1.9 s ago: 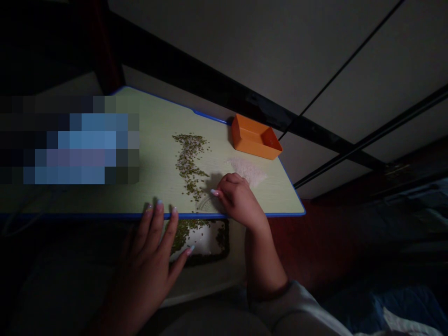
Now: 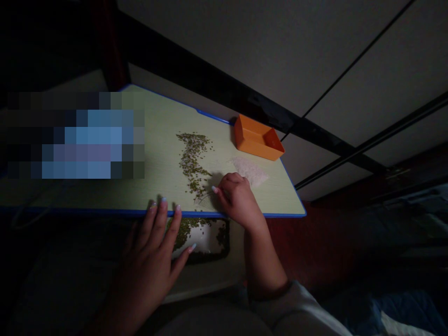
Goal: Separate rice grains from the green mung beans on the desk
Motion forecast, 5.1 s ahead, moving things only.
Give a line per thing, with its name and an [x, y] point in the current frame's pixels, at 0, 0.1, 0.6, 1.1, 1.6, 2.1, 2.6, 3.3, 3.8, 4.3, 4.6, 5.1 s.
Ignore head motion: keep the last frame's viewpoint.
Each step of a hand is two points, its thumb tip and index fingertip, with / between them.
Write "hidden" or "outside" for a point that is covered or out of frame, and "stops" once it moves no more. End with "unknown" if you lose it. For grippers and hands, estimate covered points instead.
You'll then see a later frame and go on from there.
small clear plastic scraper: [209, 195] [210, 194] [214, 193] [208, 198] [204, 199] [209, 196] [218, 191] [220, 185] [218, 190] [214, 192] [216, 189] [220, 188]
right hand: [215, 189]/[217, 197] [216, 189]/[217, 196] [222, 188]/[223, 196] [217, 190]/[219, 201] [212, 191]/[215, 201] [215, 190]/[218, 198] [227, 188]/[227, 195] [229, 183]/[228, 192] [228, 187]/[227, 194] [222, 188]/[223, 197] [225, 186]/[225, 195] [230, 186]/[229, 194]

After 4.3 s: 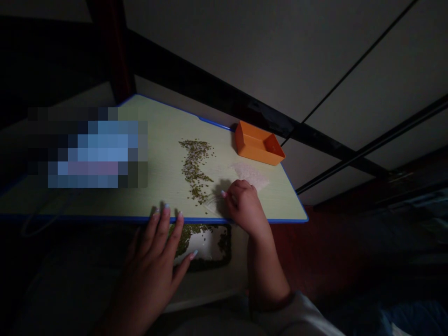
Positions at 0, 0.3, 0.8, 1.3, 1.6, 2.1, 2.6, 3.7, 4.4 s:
small clear plastic scraper: [216, 198] [218, 195] [222, 193] [222, 189] [220, 194] [218, 196] [216, 198] [216, 195] [213, 195]
right hand: [224, 194]/[225, 203] [227, 192]/[227, 200] [232, 191]/[231, 200] [231, 186]/[230, 194] [229, 191]/[228, 199] [227, 192]/[227, 201] [224, 192]/[224, 202] [224, 192]/[224, 199] [221, 191]/[222, 199]

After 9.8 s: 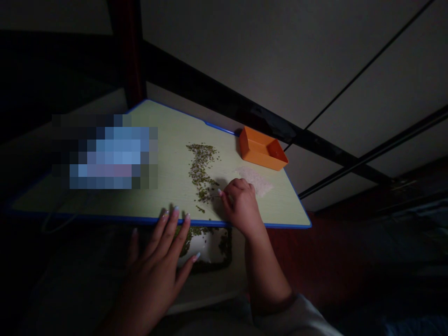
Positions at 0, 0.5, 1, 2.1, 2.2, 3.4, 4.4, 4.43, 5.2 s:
small clear plastic scraper: [214, 197] [215, 197] [213, 197] [212, 196] [212, 196] [199, 201] [202, 199] [202, 199] [194, 202]
left hand: [190, 251]/[189, 218] [189, 252]/[189, 218] [190, 251]/[188, 218] [190, 251]/[188, 218] [190, 251]/[188, 217] [192, 252]/[180, 216] [188, 252]/[169, 215] [188, 251]/[168, 215] [185, 251]/[166, 216]
right hand: [222, 193]/[221, 200] [223, 193]/[222, 201] [220, 192]/[219, 199] [219, 191]/[218, 198] [219, 190]/[219, 198] [205, 195]/[207, 198] [212, 194]/[210, 199] [212, 194]/[210, 198] [202, 196]/[201, 200]

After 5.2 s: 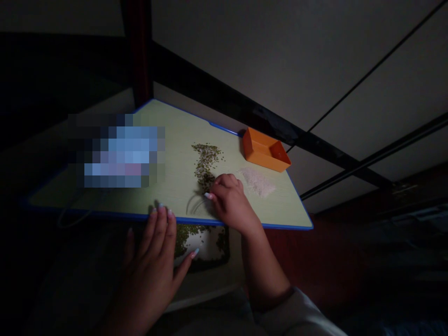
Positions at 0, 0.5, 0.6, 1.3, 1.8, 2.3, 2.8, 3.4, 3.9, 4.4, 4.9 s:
small clear plastic scraper: [199, 201] [234, 179] [237, 179] [227, 189] [245, 179] [242, 176] [212, 178] [213, 191] [224, 191] [230, 189] [229, 185]
left hand: [190, 249]/[173, 214] [191, 244]/[176, 214] [193, 243]/[178, 214] stops
right hand: [208, 195]/[207, 199] [244, 179]/[240, 185] [248, 179]/[244, 185] [233, 188]/[232, 193] [252, 182]/[251, 186] [249, 176]/[247, 180] [219, 176]/[219, 180] [220, 189]/[221, 193] [231, 187]/[232, 192] [237, 185]/[236, 191] [236, 182]/[234, 186]

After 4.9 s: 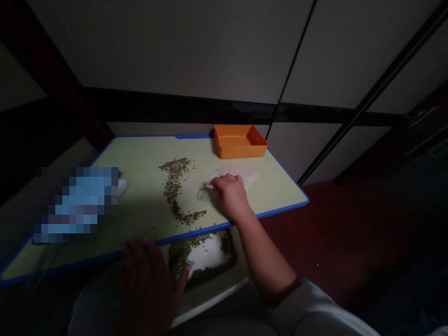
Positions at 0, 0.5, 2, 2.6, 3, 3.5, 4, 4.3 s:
small clear plastic scraper: [204, 191] [204, 191] [206, 200] [208, 202] [209, 205] [207, 211] [204, 213] [208, 209]
right hand: [210, 186]/[212, 190] [210, 185]/[211, 190] [211, 192]/[210, 198] [214, 193]/[213, 197] [215, 196]/[214, 200] [213, 201]/[213, 205] [211, 204]/[211, 209] [214, 202]/[213, 206]

